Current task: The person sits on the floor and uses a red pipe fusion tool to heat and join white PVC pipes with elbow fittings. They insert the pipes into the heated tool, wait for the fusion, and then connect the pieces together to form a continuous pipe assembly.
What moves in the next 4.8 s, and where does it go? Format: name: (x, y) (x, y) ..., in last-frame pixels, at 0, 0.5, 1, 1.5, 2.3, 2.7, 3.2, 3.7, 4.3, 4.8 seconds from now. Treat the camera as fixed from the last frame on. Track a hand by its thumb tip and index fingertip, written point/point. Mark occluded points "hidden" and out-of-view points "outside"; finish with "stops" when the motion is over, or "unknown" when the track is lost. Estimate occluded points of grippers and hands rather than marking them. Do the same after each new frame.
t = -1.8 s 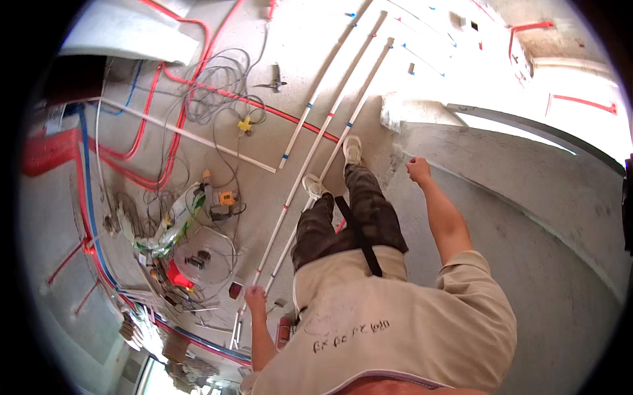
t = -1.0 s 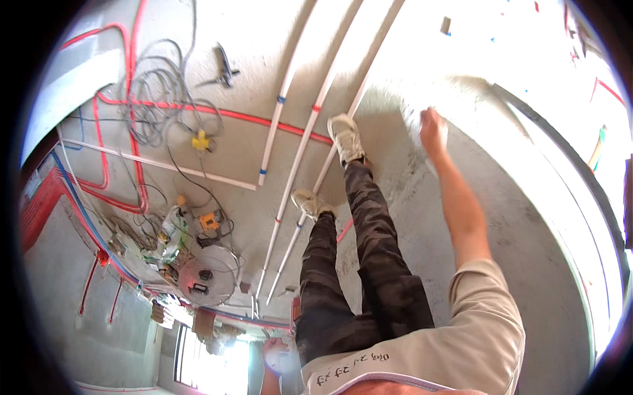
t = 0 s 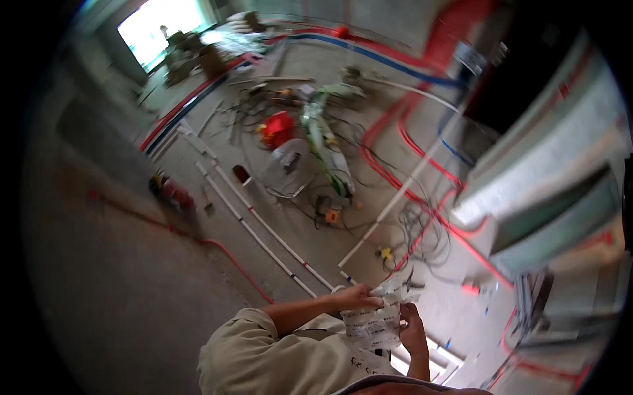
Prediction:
clear plastic bag: (374, 318) (371, 283) (391, 253) (344, 274) (297, 306) stops
white elbow fitting: hidden hidden hidden (370, 233) (380, 280) (375, 281) (401, 259) (449, 306) (456, 302) (470, 299)
left hand: (382, 304)/(377, 305) (375, 275)/(375, 254) (400, 268)/(393, 240) (342, 291)/(321, 282) (301, 315)/(293, 313) (333, 315)/(332, 313) (317, 306)/(315, 302) (322, 301)/(321, 301) (327, 374)/(328, 378) outside
right hand: (392, 325)/(392, 306) (379, 298)/(376, 273) (401, 270)/(395, 248) (367, 245)/(369, 225) (379, 281)/(380, 277) (377, 273)/(370, 279) (410, 265)/(395, 256) (456, 296)/(450, 296) (462, 293)/(458, 297) (475, 291)/(472, 292)

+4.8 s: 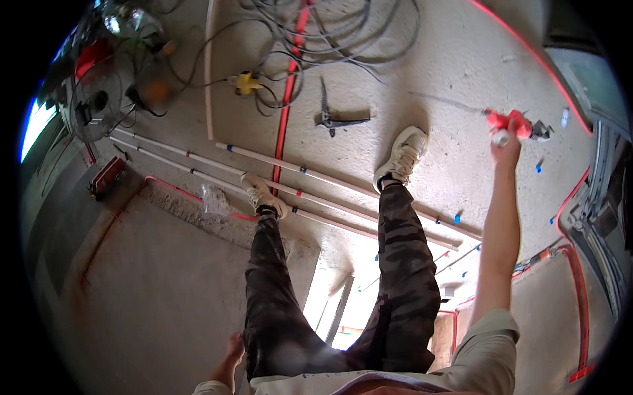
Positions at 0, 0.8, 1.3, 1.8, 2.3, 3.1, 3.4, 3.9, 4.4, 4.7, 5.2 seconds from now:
white elbow fitting: (500, 138) hidden hidden hidden (168, 162) hidden hidden hidden hidden hidden hidden
red pipe fusion tool: (517, 124) (120, 245) (125, 235) (99, 214) (47, 171) hidden (55, 157) (141, 92) (198, 124) (201, 146) (196, 156)
left hand: (244, 335)/(246, 338) (264, 310)/(266, 311) (230, 296)/(233, 296) (122, 264)/(135, 235) (61, 219)/(62, 209) (48, 220)/(48, 214) (64, 185)/(65, 179) (132, 114)/(133, 112) (178, 132)/(178, 131) (180, 151)/(182, 147) (171, 145)/(179, 142)
right hand: (512, 121)/(506, 120) (167, 314)/(162, 301) (148, 285)/(138, 272) (130, 263)/(119, 244) (159, 135)/(174, 140) (70, 158)/(73, 151) (141, 127)/(142, 125) (217, 136)/(223, 135) (217, 144)/(220, 143) (184, 162)/(190, 157) (178, 156)/(184, 153)

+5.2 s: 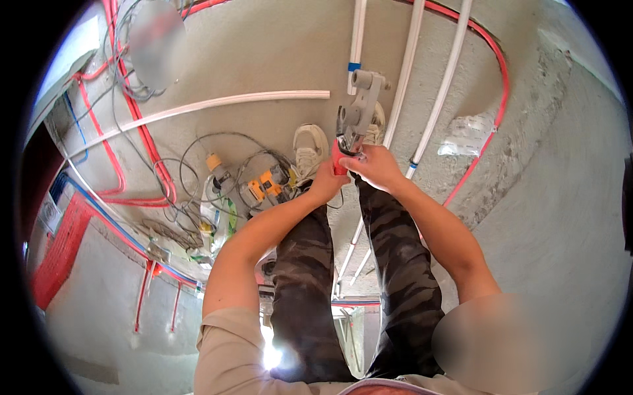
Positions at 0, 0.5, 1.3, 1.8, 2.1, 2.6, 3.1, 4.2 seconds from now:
white elbow fitting: hidden hidden hidden hidden hidden (359, 126) (424, 86) hidden
red pipe fusion tool: (353, 128) (352, 138) (343, 125) stops
long white pipe: (188, 108) (188, 108) (203, 91) (171, 104) (185, 109) (205, 99) (208, 80) (205, 92)
left hand: (347, 180)/(348, 167) (354, 177)/(352, 166) (303, 98)/(306, 92) (283, 94)/(285, 85) (264, 108)/(264, 106) (282, 111)/(264, 109) (290, 88)/(271, 85) (284, 85)/(280, 86)
right hand: (343, 162)/(354, 155) (346, 165)/(362, 161) (343, 149)/(362, 144) (346, 141)/(370, 132) (361, 133)/(376, 131) (343, 126)/(341, 99) (429, 68)/(421, 73) (368, 87)/(359, 76)

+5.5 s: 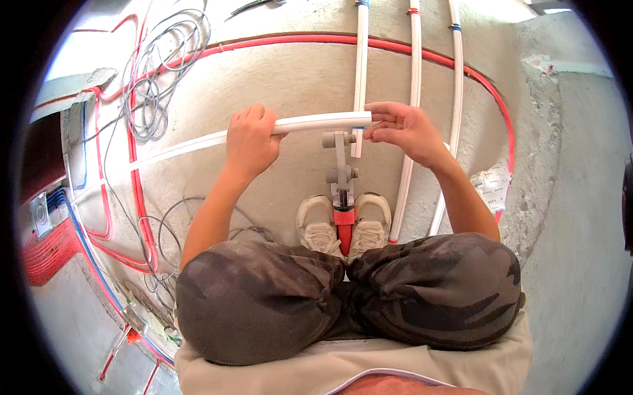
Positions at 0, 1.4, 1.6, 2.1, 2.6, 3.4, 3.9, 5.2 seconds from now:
white elbow fitting: hidden (440, 166) (403, 286) (400, 214) (397, 182) (404, 176) hidden hidden
long white pipe: (218, 138) (200, 167) (201, 168) (197, 178) (166, 193) (181, 180) (205, 161) (195, 169)
left hand: (282, 131)/(270, 128) (253, 161)/(240, 161) (267, 175)/(243, 166) (297, 184)/(275, 178) (293, 199)/(269, 186) (320, 180)/(309, 180) (427, 171)/(421, 161) (400, 185)/(398, 170)
right hand: (378, 134)/(368, 111) (451, 186)/(430, 151) (434, 290)/(385, 257) (333, 176)/(334, 169) (403, 167)/(389, 169) (404, 164)/(396, 158) (422, 138)/(416, 132) (460, 162)/(428, 153)

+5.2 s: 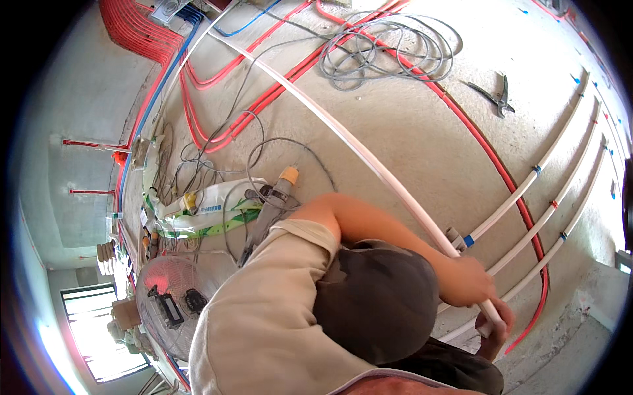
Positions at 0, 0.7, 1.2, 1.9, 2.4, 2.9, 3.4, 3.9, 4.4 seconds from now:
white elbow fitting: hidden (497, 328) (500, 327) (499, 304) (499, 303) (496, 300) (495, 303) (444, 282) (448, 296)
long white pipe: (356, 146) (378, 132) (376, 129) (382, 123) (381, 121) (387, 128) (435, 177) (392, 172) (354, 157)
left hand: (464, 301)/(470, 292) (453, 241)/(454, 237) (448, 226)/(451, 222) (449, 210)/(451, 209) (459, 224)/(453, 213) (470, 229)/(452, 213) (474, 239)/(456, 224) (415, 220)/(398, 205) (396, 228)/(380, 213)
right hand: (506, 318)/(491, 297) (515, 320)/(501, 307) (514, 313)/(505, 299) (518, 285)/(506, 287) (518, 282)/(505, 289) (511, 281)/(500, 285) (514, 282)/(497, 288) (453, 259)/(438, 269) (454, 294)/(448, 284)

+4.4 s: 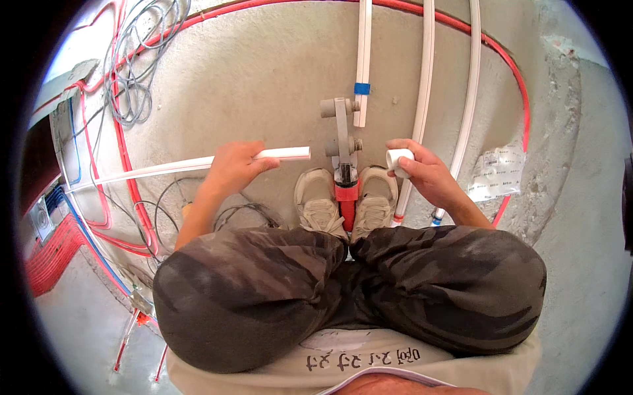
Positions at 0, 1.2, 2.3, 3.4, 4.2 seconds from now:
white elbow fitting: (400, 161) (375, 145) (387, 160) (380, 156) (380, 161)
long white pipe: (183, 166) (201, 157) (206, 156) (211, 153) (218, 156)
left hand: (279, 162)/(259, 162) (299, 160)/(276, 157) (290, 166)/(269, 161) (303, 166)/(278, 163) (304, 170)/(279, 169)
right hand: (402, 156)/(388, 148) (372, 158)/(371, 149) (384, 176)/(376, 162) (373, 176)/(376, 170) (374, 181)/(372, 174)

